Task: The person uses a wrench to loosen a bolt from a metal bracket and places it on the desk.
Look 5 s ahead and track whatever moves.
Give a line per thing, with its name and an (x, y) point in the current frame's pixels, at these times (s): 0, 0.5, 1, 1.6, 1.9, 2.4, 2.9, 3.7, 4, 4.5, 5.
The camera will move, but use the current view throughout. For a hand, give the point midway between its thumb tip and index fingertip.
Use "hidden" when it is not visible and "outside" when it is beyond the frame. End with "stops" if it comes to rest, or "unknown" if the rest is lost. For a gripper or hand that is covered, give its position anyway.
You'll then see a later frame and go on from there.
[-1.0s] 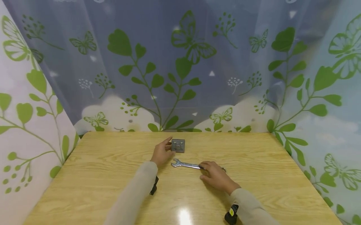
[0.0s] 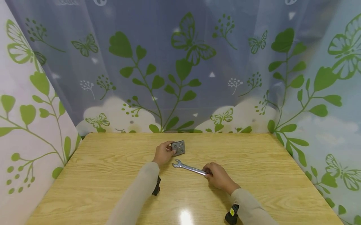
gray square metal bracket with bolt: (178, 148) (175, 148) (171, 147) (166, 150) (164, 150) (162, 151) (163, 153) (164, 155) stops
silver combination wrench: (198, 171) (198, 171) (199, 171) (201, 171) (203, 170) (203, 168) (200, 167) (193, 173) (191, 175) (185, 180) (184, 182)
left hand: (176, 144) (173, 144) (168, 143) (163, 145) (162, 146) (163, 150) (164, 149) (166, 152) stops
right hand: (203, 170) (204, 171) (205, 170) (207, 171) (208, 169) (207, 168) (203, 168) (195, 173) (192, 176) (185, 180) (183, 181)

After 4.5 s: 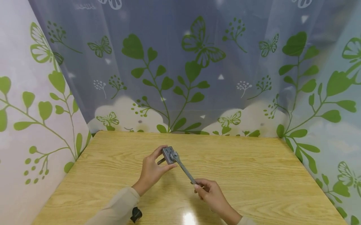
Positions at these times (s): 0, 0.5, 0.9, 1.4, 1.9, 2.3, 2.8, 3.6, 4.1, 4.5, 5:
gray square metal bracket with bolt: (169, 155) (170, 156) (171, 156) (172, 153) (173, 153) (174, 153) (176, 162) (182, 186) (175, 168) (172, 155) (171, 155)
silver combination wrench: (192, 180) (191, 183) (191, 183) (192, 180) (192, 181) (193, 180) (201, 174) (204, 168) (213, 173) (206, 174) (199, 176)
left hand: (173, 153) (173, 155) (174, 155) (175, 152) (176, 152) (177, 151) (177, 158) (183, 179) (176, 162) (174, 152) (174, 152)
right hand: (192, 181) (189, 181) (188, 182) (189, 178) (188, 177) (189, 176) (198, 172) (203, 167) (211, 169) (204, 171) (196, 172)

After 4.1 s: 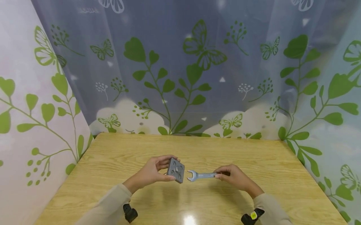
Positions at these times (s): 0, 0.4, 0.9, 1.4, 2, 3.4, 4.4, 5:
gray square metal bracket with bolt: (176, 170) (173, 158) (173, 157) (173, 158) (173, 160) (182, 174) (180, 174) (172, 162)
silver combination wrench: (214, 175) (207, 176) (200, 178) (198, 178) (200, 177) (207, 174) (216, 171) (202, 179)
left hand: (177, 164) (175, 154) (175, 154) (176, 155) (176, 157) (183, 169) (181, 169) (175, 159)
right hand: (212, 171) (205, 173) (197, 175) (195, 174) (198, 175) (203, 171) (212, 169) (200, 178)

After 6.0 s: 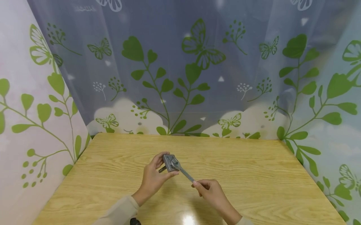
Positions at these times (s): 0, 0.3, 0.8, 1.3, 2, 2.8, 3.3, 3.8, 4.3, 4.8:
gray square metal bracket with bolt: (171, 163) (172, 163) (173, 163) (179, 177) (182, 191) (175, 168) (174, 165) (173, 165) (174, 166) (176, 171)
silver combination wrench: (194, 182) (195, 183) (195, 182) (203, 174) (202, 171) (208, 177) (198, 182) (198, 182) (195, 184) (199, 182)
left hand: (174, 160) (175, 160) (175, 160) (180, 172) (183, 184) (176, 164) (176, 161) (176, 162) (176, 162) (177, 166)
right hand: (191, 181) (191, 180) (192, 180) (200, 172) (200, 169) (207, 175) (197, 180) (196, 180) (193, 181) (197, 178)

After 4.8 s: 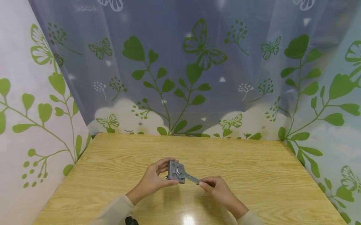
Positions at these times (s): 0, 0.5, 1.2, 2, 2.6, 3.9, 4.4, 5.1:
gray square metal bracket with bolt: (177, 172) (182, 185) (182, 188) (172, 166) (171, 166) (178, 171) (183, 185) (181, 184)
silver combination wrench: (200, 182) (204, 172) (208, 171) (200, 180) (194, 183) (201, 178) (204, 170) (210, 173)
left hand: (177, 167) (184, 178) (185, 181) (175, 161) (174, 162) (179, 168) (185, 179) (183, 177)
right hand: (198, 179) (202, 170) (205, 169) (198, 178) (191, 181) (199, 176) (201, 168) (206, 171)

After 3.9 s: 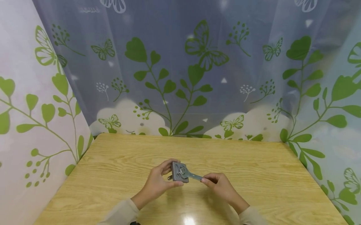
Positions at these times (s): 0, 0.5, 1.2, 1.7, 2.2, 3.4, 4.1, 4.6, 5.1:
gray square metal bracket with bolt: (180, 172) (185, 185) (183, 185) (177, 172) (177, 169) (178, 171) (182, 185) (185, 196) (182, 191)
silver combination wrench: (202, 179) (205, 170) (211, 174) (208, 180) (200, 182) (200, 184) (207, 176) stops
left hand: (181, 169) (186, 180) (185, 178) (179, 167) (179, 165) (180, 168) (184, 181) (188, 192) (185, 188)
right hand: (200, 177) (202, 169) (207, 172) (206, 178) (198, 180) (198, 181) (203, 173) stops

